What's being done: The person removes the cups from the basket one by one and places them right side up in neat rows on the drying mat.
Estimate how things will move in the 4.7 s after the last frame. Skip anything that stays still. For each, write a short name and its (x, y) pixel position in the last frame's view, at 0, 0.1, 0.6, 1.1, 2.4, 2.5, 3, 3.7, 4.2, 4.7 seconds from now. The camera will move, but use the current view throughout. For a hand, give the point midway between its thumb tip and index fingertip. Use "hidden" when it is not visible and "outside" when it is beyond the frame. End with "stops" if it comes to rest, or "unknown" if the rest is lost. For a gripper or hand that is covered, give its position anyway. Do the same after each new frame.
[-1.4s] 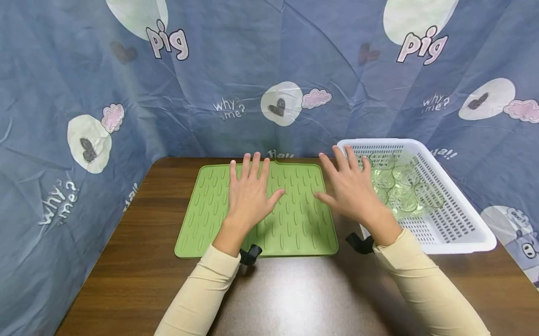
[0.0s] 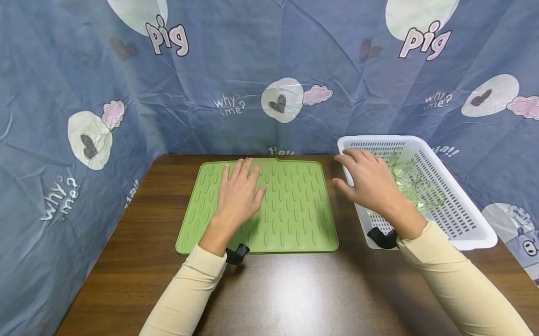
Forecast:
left hand: (254, 176) (255, 178) (239, 193) (212, 207) (188, 229) (188, 230) (191, 233) stops
right hand: (326, 169) (327, 169) (335, 172) (357, 173) (406, 174) (406, 174) (404, 181) (398, 193) (395, 197) (390, 198)

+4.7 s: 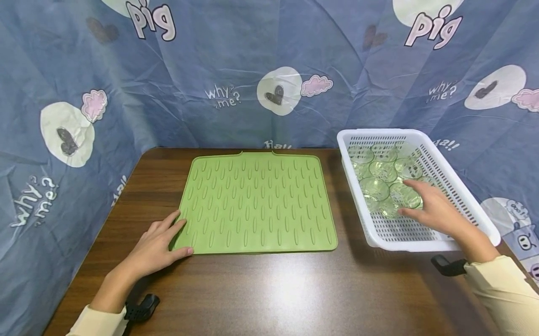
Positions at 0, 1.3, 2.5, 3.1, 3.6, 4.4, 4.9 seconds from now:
clear green glass cup: (399, 199) (402, 205) (417, 194) (419, 186) (410, 165) (351, 161) (330, 164)
right hand: (392, 196) (387, 201) (402, 185) (401, 176) (392, 156) (329, 153) (309, 159)

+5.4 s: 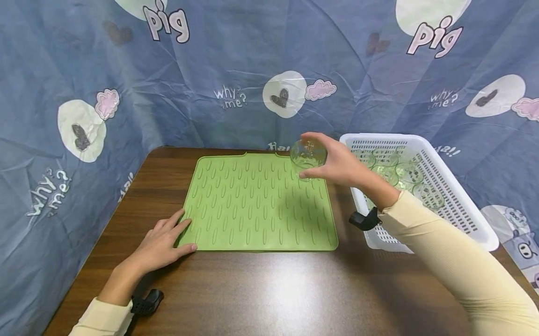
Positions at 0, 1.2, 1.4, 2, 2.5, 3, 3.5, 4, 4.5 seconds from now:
clear green glass cup: (307, 158) (253, 164) (253, 163) (247, 162) (236, 159) (224, 160) (218, 160) (211, 163) (210, 164)
right hand: (292, 156) (242, 156) (241, 155) (237, 155) (227, 152) (216, 153) (209, 153) (203, 156) (203, 157)

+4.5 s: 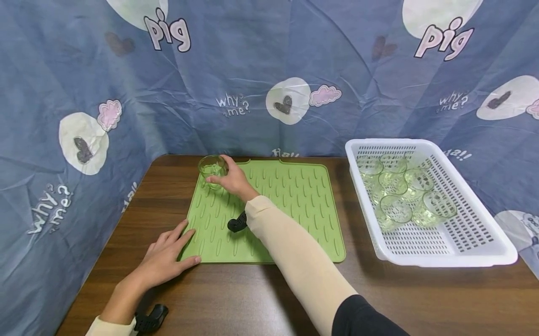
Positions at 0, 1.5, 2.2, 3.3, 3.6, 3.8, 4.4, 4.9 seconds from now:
right hand: (206, 165) (224, 164) (252, 168) (402, 174) (428, 174) (441, 175) (447, 182) (443, 193)

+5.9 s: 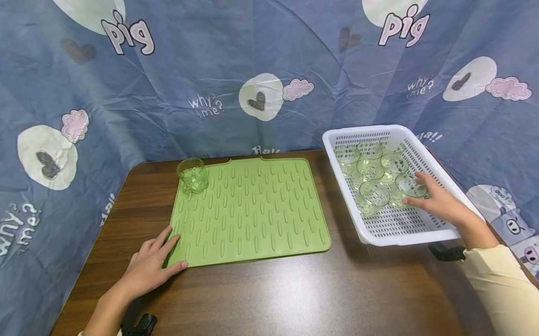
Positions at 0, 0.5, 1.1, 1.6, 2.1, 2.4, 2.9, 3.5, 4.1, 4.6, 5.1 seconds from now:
clear green glass cup: (408, 189) (407, 190) (408, 191) (414, 186) (424, 179) (424, 178) (425, 177) (442, 172) (435, 161) (411, 162) (378, 165)
right hand: (399, 185) (397, 185) (397, 187) (400, 183) (411, 173) (411, 173) (411, 170) (425, 162) (417, 153) (391, 155) (361, 157)

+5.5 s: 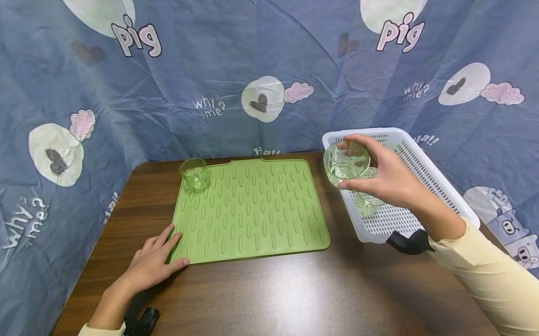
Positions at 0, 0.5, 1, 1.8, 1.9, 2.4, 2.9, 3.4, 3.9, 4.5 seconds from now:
clear green glass cup: (346, 163) (319, 169) (307, 166) (264, 163) (259, 161) (241, 163) (241, 165) (239, 163) (234, 168) (225, 172)
right hand: (333, 163) (309, 171) (295, 168) (252, 163) (246, 161) (229, 160) (229, 160) (228, 157) (223, 160) (216, 163)

